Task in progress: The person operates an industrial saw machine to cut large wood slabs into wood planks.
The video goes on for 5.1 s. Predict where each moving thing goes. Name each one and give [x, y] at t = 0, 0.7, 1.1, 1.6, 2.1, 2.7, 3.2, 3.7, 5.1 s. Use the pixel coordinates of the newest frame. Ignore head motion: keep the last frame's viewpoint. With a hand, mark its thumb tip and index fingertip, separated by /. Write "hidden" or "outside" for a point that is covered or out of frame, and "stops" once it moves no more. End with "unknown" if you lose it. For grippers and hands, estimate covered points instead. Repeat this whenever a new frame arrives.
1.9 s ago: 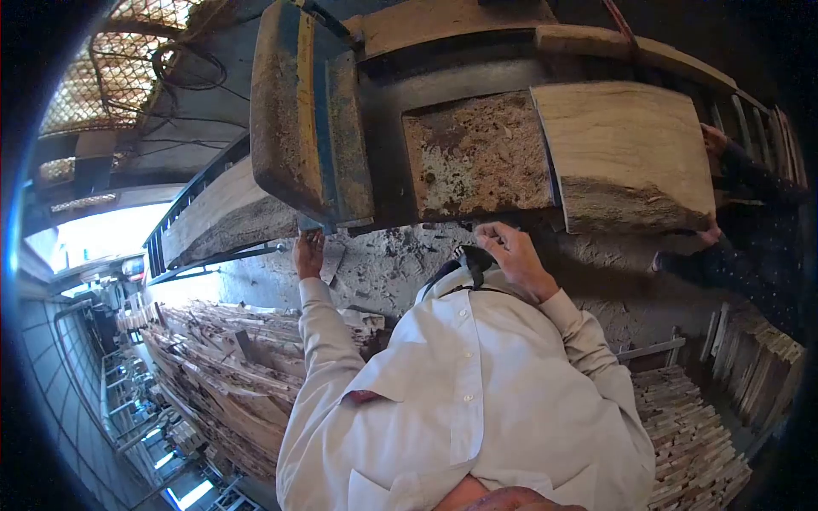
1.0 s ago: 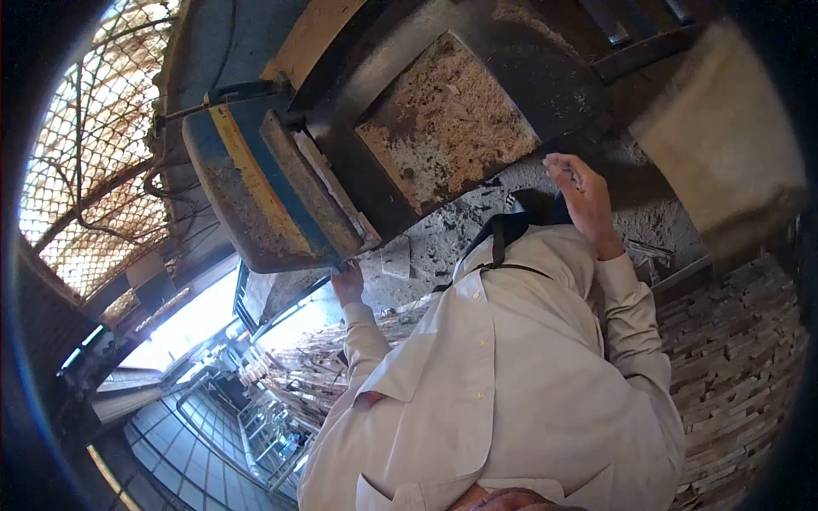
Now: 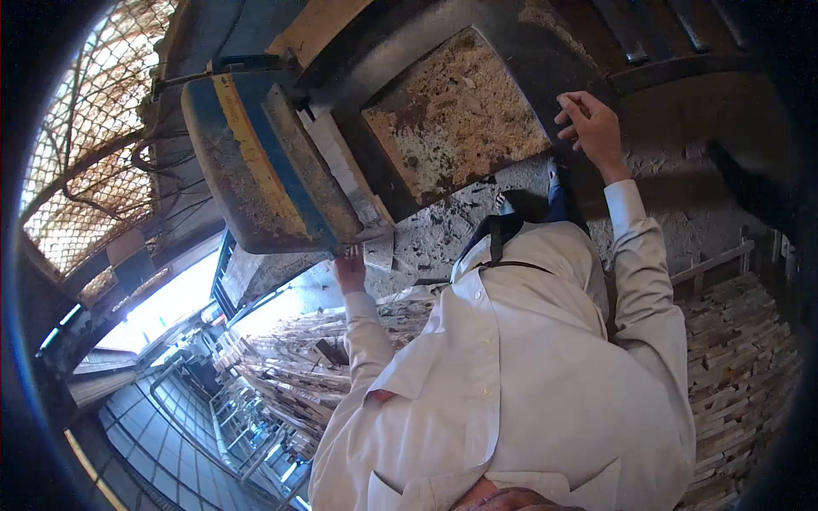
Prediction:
long bark-edged wood slab: [271, 270] [353, 139] [353, 135] [352, 146] [347, 153] [281, 209] [279, 207] [273, 213] [286, 203]
left hand: [335, 250]/[339, 239] [408, 183]/[415, 188] [446, 154]/[464, 147] [450, 154]/[469, 148] [410, 249]/[417, 239] [297, 253]/[295, 261] [289, 221]/[280, 237] [286, 222]/[277, 236] [286, 232]/[277, 239]
right hand: [565, 99]/[560, 101] [563, 96]/[560, 104] [576, 86]/[572, 100] [564, 88]/[567, 86] [527, 107]/[543, 63] [519, 86]/[544, 56] [522, 58]/[541, 43] [526, 56]/[544, 43] [529, 54]/[545, 40]

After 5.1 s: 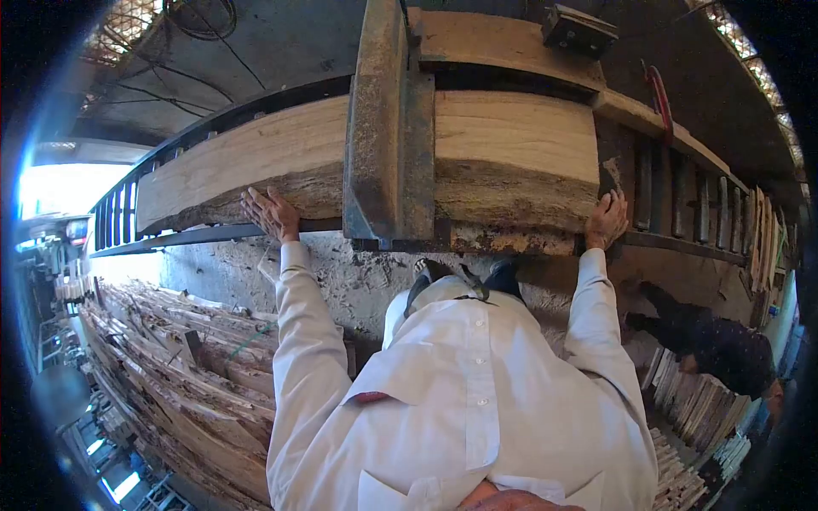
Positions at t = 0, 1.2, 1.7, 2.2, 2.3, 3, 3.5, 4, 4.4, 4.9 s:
long bark-edged wood slab: [320, 156] [296, 166] [257, 165] [228, 172] [224, 171] [207, 183] [194, 182] [183, 177] hidden hidden
short bark-edged wood plank: hidden [522, 161] [529, 168] [559, 223] [573, 228] [575, 229] [573, 230] [572, 228] [592, 223] [595, 220]
right hand: [607, 195]/[613, 190] [550, 234]/[535, 230] [542, 216]/[536, 207] [615, 266]/[600, 252] [620, 273]/[605, 260] [619, 277]/[605, 265] [619, 275]/[605, 264] [616, 278]/[607, 275] [591, 251]/[612, 239] [591, 271]/[610, 263]

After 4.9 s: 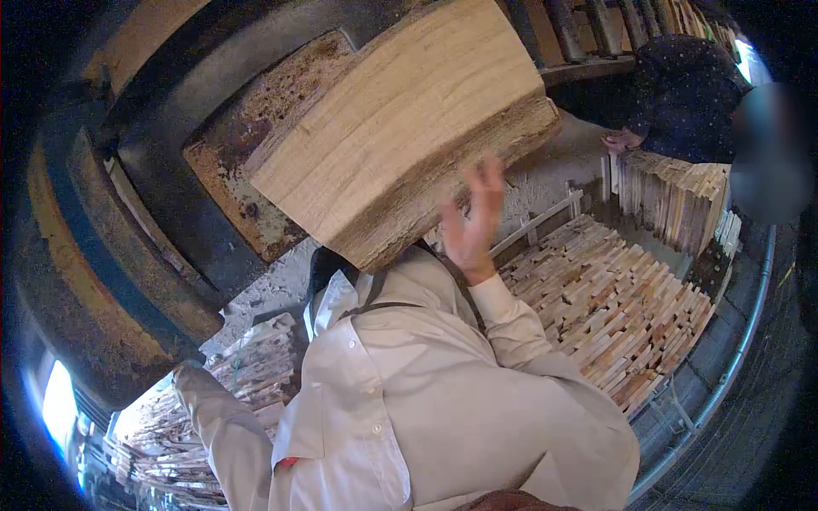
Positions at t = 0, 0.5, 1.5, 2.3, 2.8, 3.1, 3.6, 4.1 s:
long bark-edged wood slab: hidden hidden [95, 339] [96, 378] [97, 377] [97, 376] [98, 374] hidden
short bark-edged wood plank: [403, 134] [416, 129] [406, 186] [390, 222] [399, 195] [412, 174] [453, 118] [461, 116]
right hand: [443, 197]/[470, 168] [492, 169]/[484, 154] [579, 274]/[589, 232] [477, 261]/[455, 249] [463, 250]/[448, 236] [475, 233]/[455, 218] [524, 172]/[507, 152] [532, 174]/[538, 150]

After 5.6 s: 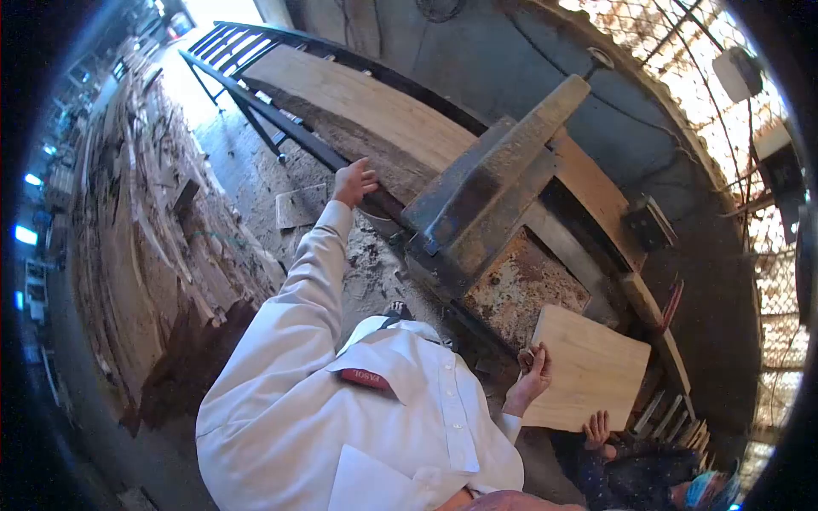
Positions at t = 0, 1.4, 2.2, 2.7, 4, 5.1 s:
long bark-edged wood slab: [364, 115] [354, 207] [356, 213] [347, 208] [328, 169] [333, 155]
short bark-edged wood plank: [585, 370] [531, 457] [531, 457] hidden hidden hidden
left hand: [366, 158]/[365, 165] [325, 238]/[324, 240] [325, 241]/[328, 243] [321, 239]/[325, 242] [364, 159]/[369, 169] [351, 161]/[355, 173]
right hand: [544, 353]/[542, 345] [421, 300]/[419, 298] [417, 292]/[419, 296] [408, 299]/[407, 296] [398, 281]/[389, 280] [404, 283]/[389, 280]

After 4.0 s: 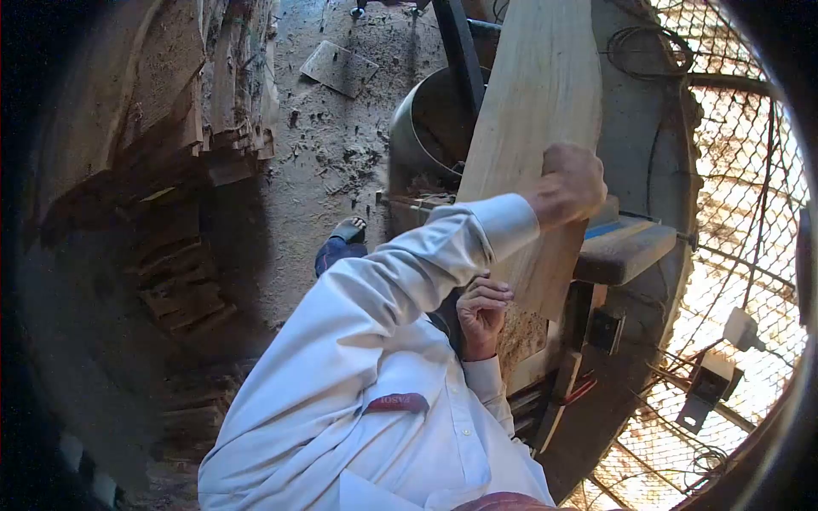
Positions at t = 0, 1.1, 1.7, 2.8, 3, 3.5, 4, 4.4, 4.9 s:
long bark-edged wood slab: [537, 134] [547, 125] [505, 198] [564, 309] [560, 300] [551, 266] [550, 268] [556, 273] [557, 185]
left hand: [591, 185]/[576, 185] [590, 180]/[570, 181] [430, 201]/[427, 208] [505, 361]/[490, 358] [479, 342]/[469, 342] [474, 184]/[467, 181] [509, 124]/[502, 90] [538, 157]/[532, 122] [544, 149]/[534, 109]
right hand: [499, 280]/[492, 272] [498, 283]/[487, 270] [481, 311]/[471, 300] [538, 395]/[535, 391] [520, 380]/[528, 387] [519, 374]/[531, 381] [519, 373]/[527, 384] [523, 375]/[529, 384] [519, 369]/[526, 375]

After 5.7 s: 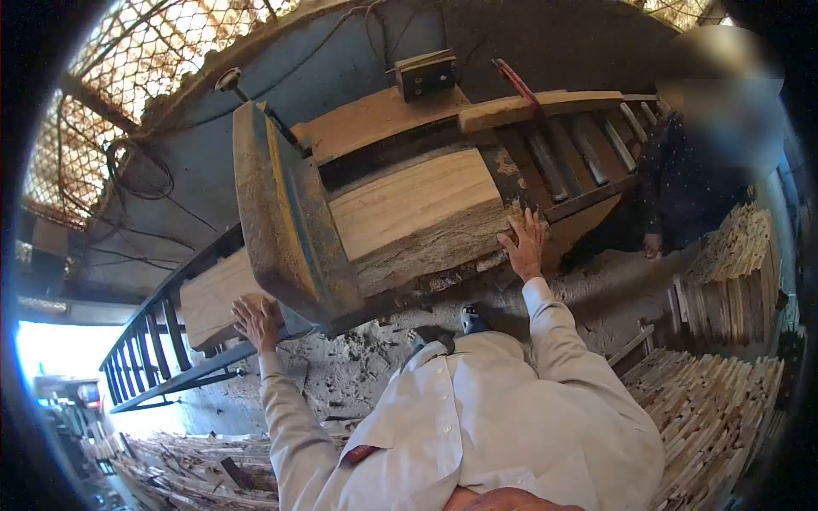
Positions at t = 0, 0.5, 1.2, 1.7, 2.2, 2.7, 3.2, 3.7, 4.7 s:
long bark-edged wood slab: [358, 243] [358, 237] [356, 228] [354, 230] [353, 231] [281, 267] [288, 269] [273, 273] [275, 277]
left hand: [264, 302]/[240, 297] [269, 302]/[253, 290] [273, 305]/[253, 295] [274, 308]/[254, 299] [256, 302]/[239, 297] [235, 303]/[219, 306] [236, 302]/[219, 305] [238, 304]/[220, 306] [247, 331]/[243, 332]
right hand: [501, 235]/[512, 215] [516, 217]/[525, 200] [515, 212]/[523, 194] [513, 211]/[523, 193] [511, 212]/[520, 194] [507, 212]/[513, 194] [508, 212]/[512, 194] [509, 216]/[509, 199] [473, 250]/[465, 249]

